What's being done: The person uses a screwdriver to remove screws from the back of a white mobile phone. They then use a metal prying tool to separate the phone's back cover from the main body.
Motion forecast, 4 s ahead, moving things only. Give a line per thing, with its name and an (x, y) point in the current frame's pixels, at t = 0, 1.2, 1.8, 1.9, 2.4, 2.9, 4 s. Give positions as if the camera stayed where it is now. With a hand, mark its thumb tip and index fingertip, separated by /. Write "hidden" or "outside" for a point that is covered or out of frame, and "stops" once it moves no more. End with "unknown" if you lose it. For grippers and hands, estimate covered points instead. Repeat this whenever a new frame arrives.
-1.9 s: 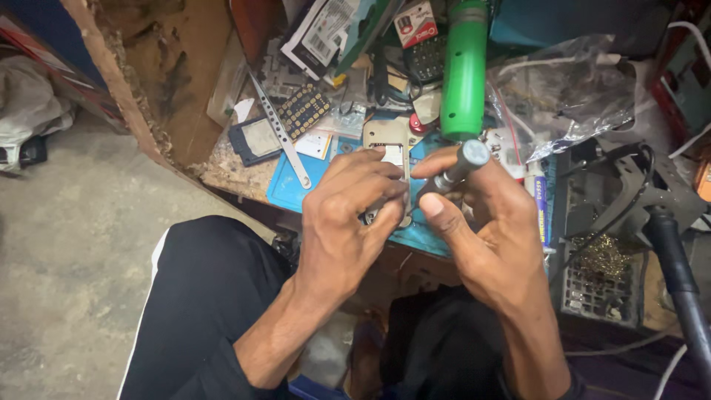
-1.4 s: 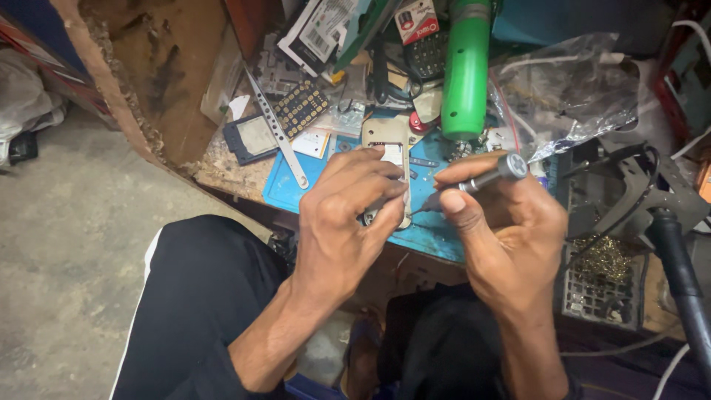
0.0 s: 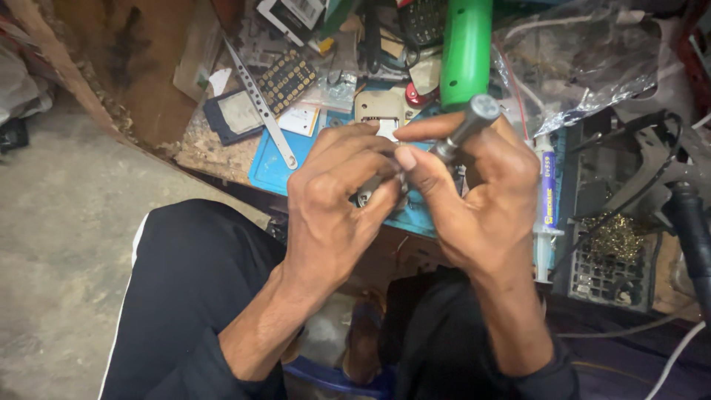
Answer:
white mobile phone: (381, 144) (381, 149) (380, 139) (383, 139) (382, 147) (384, 145) (411, 159)
silver precision screwdriver: (450, 144) (449, 152) (456, 152) (457, 154) (539, 164) (449, 177) (517, 175)
left hand: (397, 181)/(392, 168) (397, 182)/(396, 164) (431, 188)/(443, 140) (434, 189)/(438, 138) (394, 170)/(397, 148) (368, 165)/(357, 137) (373, 171)/(350, 129)
right hand: (400, 152)/(409, 131) (405, 167)/(414, 146) (441, 155)/(427, 142) (448, 164)/(420, 152) (518, 156)/(488, 140) (411, 176)/(427, 153) (540, 160)/(477, 149)

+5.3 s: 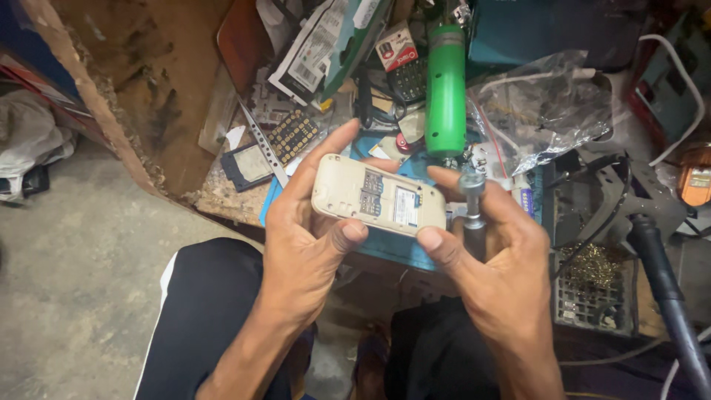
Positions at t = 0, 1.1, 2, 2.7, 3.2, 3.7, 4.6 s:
white mobile phone: (379, 198) (369, 196) (381, 204) (378, 179) (365, 183) (352, 181) (355, 188)
silver precision screwdriver: (474, 217) (452, 234) (447, 225) (445, 232) (434, 238) (417, 242) (554, 201)
left hand: (366, 227)/(350, 127) (369, 226)/(360, 129) (379, 242)/(392, 156) (385, 218)/(330, 114) (404, 237)/(330, 116) (388, 239)/(330, 118) (363, 223)/(318, 121)
right hand: (422, 234)/(439, 179) (394, 242)/(418, 200) (389, 245)/(415, 220) (411, 228)/(404, 204) (399, 239)/(392, 208) (381, 238)/(371, 206) (572, 206)/(568, 167)

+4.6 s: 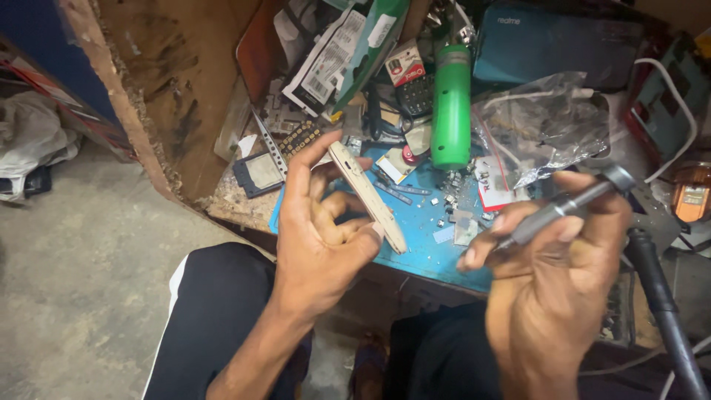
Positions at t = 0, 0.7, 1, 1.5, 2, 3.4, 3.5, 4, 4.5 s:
white mobile phone: (368, 197) (375, 199) (376, 199) (357, 192) (357, 191) (359, 182) (358, 183) (385, 204) (356, 231)
silver precision screwdriver: (555, 213) (475, 249) (469, 254) (572, 222) (505, 179) (500, 154) stops
left hand: (375, 230)/(334, 133) (399, 237)/(344, 141) (399, 238)/(346, 141) (372, 225)/(317, 130) (373, 224)/(316, 130) (375, 217)/(319, 125) (376, 220)/(322, 128) (399, 248)/(367, 140) (372, 265)/(314, 166)
right hand: (572, 218)/(568, 182) (435, 246)/(462, 235) (426, 247)/(452, 238) (545, 199)/(567, 173) (475, 184)/(517, 150) (388, 226)/(387, 200) (386, 227)/(387, 202) (402, 247)/(402, 232) (422, 229)/(411, 211)

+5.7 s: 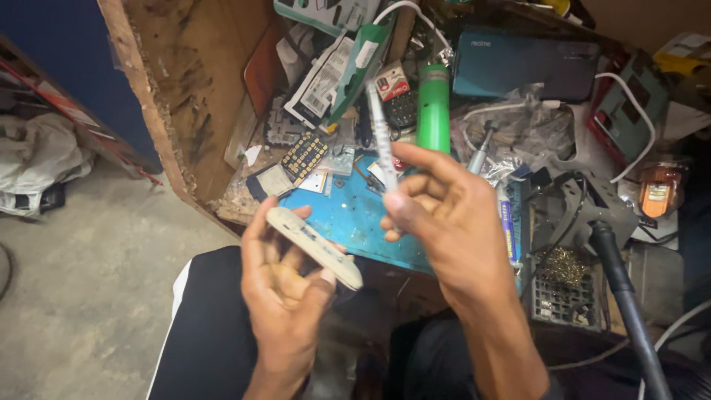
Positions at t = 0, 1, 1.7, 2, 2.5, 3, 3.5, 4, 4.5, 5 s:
white mobile phone: (314, 248) (291, 160) (339, 188) (347, 187) (342, 185) (344, 186) (345, 186) (345, 186) (347, 186) (356, 183)
perforated metal tweezers (prying tool): (382, 139) (471, 186) (490, 216) (502, 238) (448, 261) (450, 267) (449, 267) (454, 266) (486, 265) (479, 258)
left hand: (332, 273)/(272, 199) (313, 183)/(237, 125) (355, 216)/(297, 138) (372, 217)/(307, 137) (365, 214)/(303, 140) (365, 215)/(304, 141) (365, 215)/(305, 139) (364, 218)/(306, 141) (369, 217)/(308, 140) (380, 212)/(317, 138)
right hand: (384, 196)/(390, 150) (482, 213)/(483, 190) (492, 214)/(483, 192) (484, 215)/(476, 189) (412, 240)/(408, 231) (411, 251)/(408, 244) (410, 252)/(408, 241) (413, 245)/(411, 239) (445, 222)/(447, 218) (441, 228)/(450, 209)

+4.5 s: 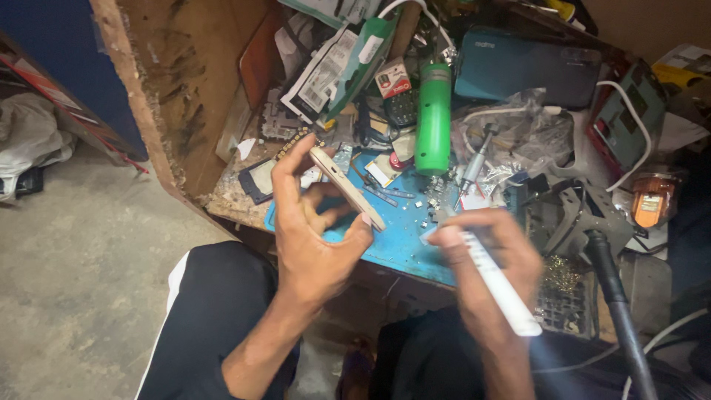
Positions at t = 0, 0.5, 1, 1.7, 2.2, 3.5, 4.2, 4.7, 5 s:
white mobile phone: (348, 188) (357, 184) (359, 187) (351, 184) (353, 198) (210, 239) (396, 192) (388, 200) (397, 205)
perforated metal tweezers (prying tool): (491, 274) (483, 268) (471, 264) (436, 286) (414, 281) (307, 248) (482, 278) (454, 280) (463, 284)
left hand: (369, 220)/(308, 140) (381, 215)/(317, 138) (381, 215)/(321, 139) (374, 213)/(311, 140) (376, 226)/(309, 153) (232, 262)/(149, 204) (418, 225)/(365, 136) (410, 237)/(368, 144) (420, 244)/(384, 148)
right hand: (446, 227)/(448, 223) (442, 233)/(451, 214) (412, 243)/(419, 229) (399, 266)/(402, 249) (396, 261)/(399, 252) (280, 223)/(275, 220) (444, 223)/(444, 201) (407, 241)/(408, 215) (411, 249)/(416, 218)

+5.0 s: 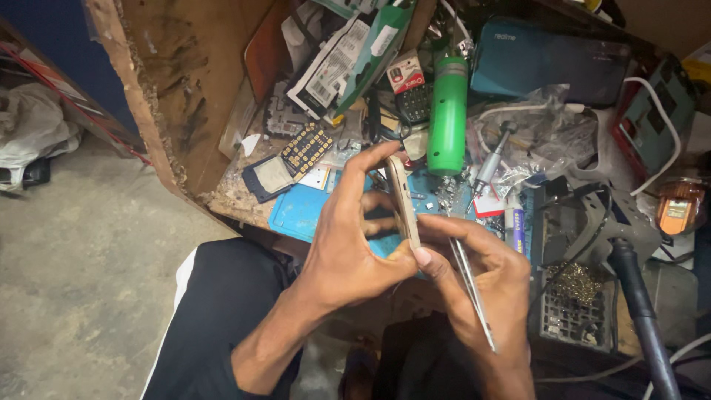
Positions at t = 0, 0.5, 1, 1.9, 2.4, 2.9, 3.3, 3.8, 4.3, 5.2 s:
white mobile phone: (404, 206) (400, 197) (379, 184) (375, 184) (379, 183) (380, 184) (395, 193) stops
perforated metal tweezers (prying tool): (471, 289) (490, 291) (493, 289) (472, 294) (491, 283) (487, 279) (492, 293) (477, 296) (474, 299) (472, 306)
left hand: (427, 248)/(392, 146) (416, 232)/(373, 135) (400, 216)/(344, 130) (402, 215)/(340, 131) (405, 217)/(349, 128) (403, 222)/(354, 128) (414, 235)/(375, 136) (412, 236)/(378, 137) (410, 235)/(372, 137) (410, 236)/(373, 139)
right hand: (417, 251)/(423, 219) (448, 240)/(447, 210) (441, 252)/(448, 239) (424, 252)/(433, 250) (436, 248)/(441, 247) (437, 249)/(441, 244) (436, 250)/(442, 248) (423, 245)/(433, 242) (421, 247)/(431, 244) (418, 253)/(430, 247)

